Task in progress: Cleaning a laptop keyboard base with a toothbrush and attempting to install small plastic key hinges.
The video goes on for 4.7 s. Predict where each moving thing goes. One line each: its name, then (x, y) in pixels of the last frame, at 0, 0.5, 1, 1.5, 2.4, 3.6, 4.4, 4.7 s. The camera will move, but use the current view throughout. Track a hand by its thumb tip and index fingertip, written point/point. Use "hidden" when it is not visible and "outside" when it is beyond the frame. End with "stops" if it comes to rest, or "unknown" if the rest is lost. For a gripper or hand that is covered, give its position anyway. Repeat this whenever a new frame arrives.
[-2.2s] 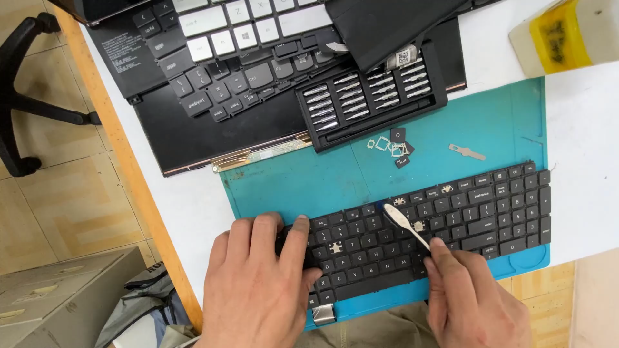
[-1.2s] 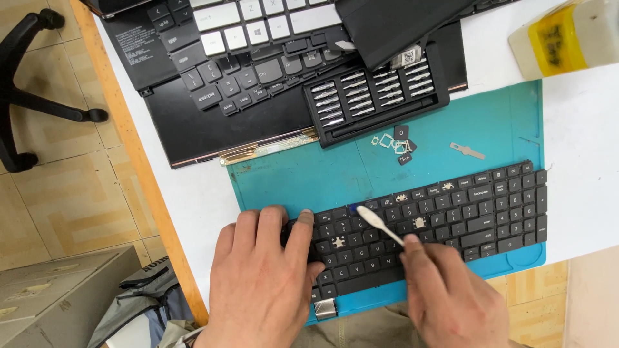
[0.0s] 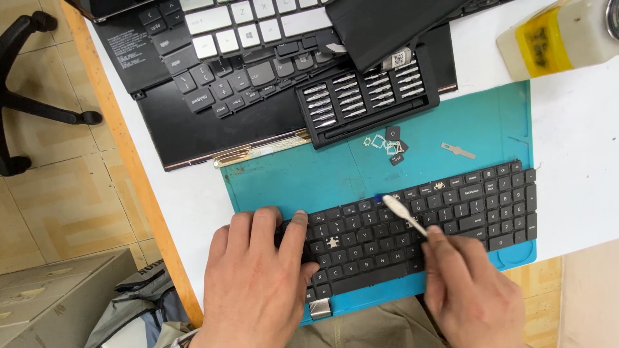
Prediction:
blue and white toothbrush: (420, 229) (423, 230) (381, 239) (419, 229) (435, 167) stops
small black keycap: hidden hidden hidden hidden hidden (311, 218) (320, 211) (344, 195)
left hand: (314, 267)/(300, 216) (312, 266)/(299, 217) (312, 265)/(299, 218) (314, 266)/(301, 218) (303, 237)/(296, 225) (301, 226)/(290, 233) (303, 225)/(316, 212) (303, 224)/(314, 212)
right hand: (427, 245)/(433, 227) (430, 245)/(433, 229) (390, 256)/(392, 234) (425, 248)/(426, 229) (363, 205)/(348, 208) (349, 201)/(352, 223) (356, 198)/(358, 216) (356, 189)/(368, 209)

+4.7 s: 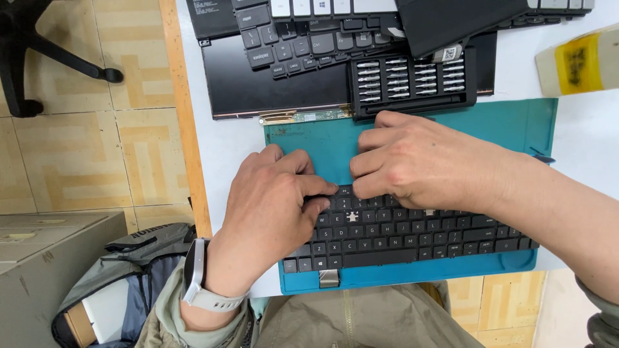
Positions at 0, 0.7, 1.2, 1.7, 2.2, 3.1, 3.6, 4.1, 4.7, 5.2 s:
small black keycap: (368, 176) (445, 140) (515, 107) (501, 108) (492, 103) (491, 104) (488, 101) (476, 127) stops
left hand: (324, 197)/(336, 188) (358, 195)/(354, 192) (349, 190)/(348, 191) (350, 186)/(351, 185) (349, 187)/(349, 190) (353, 188)/(353, 189) (352, 184)/(358, 186) (328, 232)/(367, 219) (329, 233)/(382, 224) (346, 231)/(337, 226)
right hand: (381, 172)/(390, 191) (448, 167)/(457, 165) (525, 100)/(529, 85) (513, 96)/(501, 103) (504, 96)/(493, 99) (501, 92)/(493, 97) (498, 95)/(489, 91) (485, 123)/(472, 115) (487, 128)/(472, 124) (487, 123)/(475, 118)

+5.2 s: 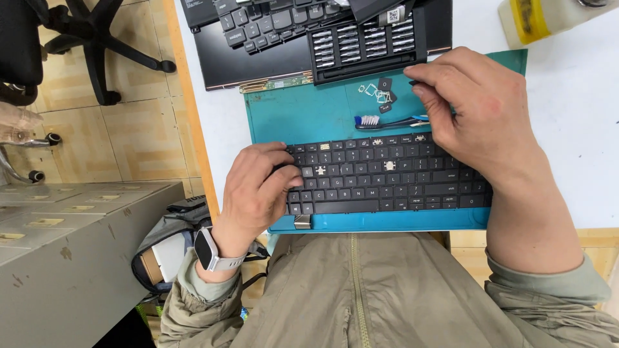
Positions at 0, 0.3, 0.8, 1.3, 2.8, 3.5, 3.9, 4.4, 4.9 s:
small black keycap: (413, 83) (412, 84) (417, 81) (414, 86) (408, 100) (408, 98) stops
small white plastic key hinge: (324, 147) (324, 147) (324, 147) (324, 147) (324, 147) (324, 147) (323, 139) (323, 129) (322, 118)
left hand: (299, 175)/(293, 171) (309, 177)/(336, 168) (308, 168)/(309, 163) (299, 177)/(321, 171) (285, 176)/(316, 145) (293, 153)/(310, 141) (315, 141)/(305, 161) (311, 140)/(308, 163) (318, 117)/(306, 120)
right hand: (423, 75)/(410, 71) (421, 78)/(407, 74) (425, 74)/(412, 69) (421, 78)/(411, 76) (421, 91)/(408, 91) (412, 91)/(408, 88) (411, 88)/(408, 87) stops

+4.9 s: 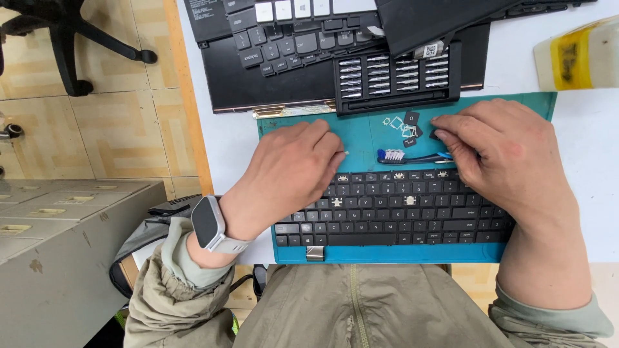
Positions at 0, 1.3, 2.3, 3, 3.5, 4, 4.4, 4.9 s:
small white plastic key hinge: (345, 153) (371, 149) (399, 175) (398, 170) (401, 167) (398, 169) (401, 173) (403, 176)
left hand: (342, 152)/(328, 154) (363, 150)/(355, 150) (399, 169)/(407, 170) (397, 167)/(397, 164) (396, 169)/(396, 169) (394, 166)/(397, 171) (396, 167)/(398, 175) (401, 171)/(403, 181)
right hand: (442, 125)/(439, 123) (396, 159)/(387, 145) (405, 167)/(402, 172) (403, 172)/(399, 171) (402, 175)/(403, 178) (402, 174)/(402, 181) (404, 171)/(404, 182) (406, 173)/(406, 186)

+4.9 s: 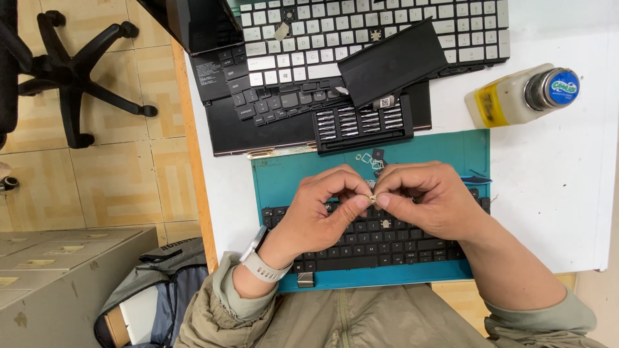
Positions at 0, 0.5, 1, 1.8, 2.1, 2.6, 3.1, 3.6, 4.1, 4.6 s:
small black keycap: hidden hidden hidden hidden hidden hidden hidden (400, 165) (398, 163) (376, 186)
small black keycap: hidden hidden (377, 168) (381, 176) (377, 184) (361, 190) (363, 189) (322, 168) (322, 172) hidden
small white plastic key hinge: (372, 198) (367, 195) (335, 180) stops
left hand: (369, 193)/(372, 202) (363, 193)/(362, 200) (325, 179)/(323, 181) (281, 151)/(289, 146) (308, 170)/(318, 164) (360, 197)/(364, 183) (358, 193)/(363, 185) (320, 171)/(324, 165) (317, 173)/(324, 167) (356, 201)/(357, 176)
right hand: (374, 195)/(376, 207) (375, 192)/(373, 203) (383, 176)/(376, 174) (388, 171)/(384, 179) (381, 189)/(385, 185) (374, 187)/(379, 167) (375, 188)/(378, 168) (454, 156)/(442, 152) (405, 165)/(403, 161) (386, 201)/(384, 191)

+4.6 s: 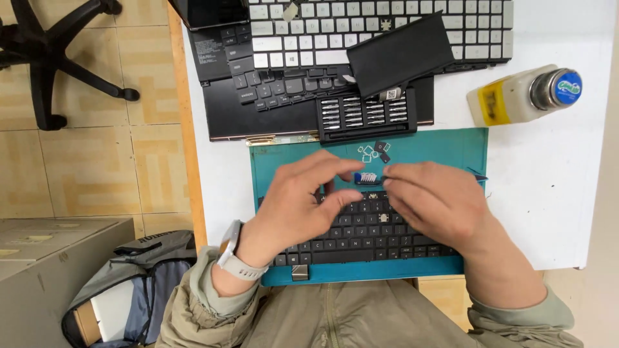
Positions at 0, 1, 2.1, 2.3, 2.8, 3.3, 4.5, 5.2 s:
small black keycap: (384, 178) (375, 204) (380, 205) (379, 201) (388, 173) hidden hidden hidden
small white plastic key hinge: (335, 172) (335, 172) (335, 172) (335, 172) (335, 172) (337, 170) (359, 191) (358, 191)
left hand: (360, 193)/(362, 168) (371, 204)/(371, 197) (371, 210)/(374, 199) (374, 210)/(378, 199) (310, 157)/(315, 149) (333, 177)/(335, 168) (353, 190)/(358, 190) (356, 191)/(360, 189)
right hand: (391, 194)/(389, 184) (379, 206)/(400, 194) (383, 209)/(384, 208) (381, 210)/(374, 209) (410, 162)/(393, 172) (398, 152)/(375, 155) (362, 194)/(359, 193) (364, 195)/(359, 196)

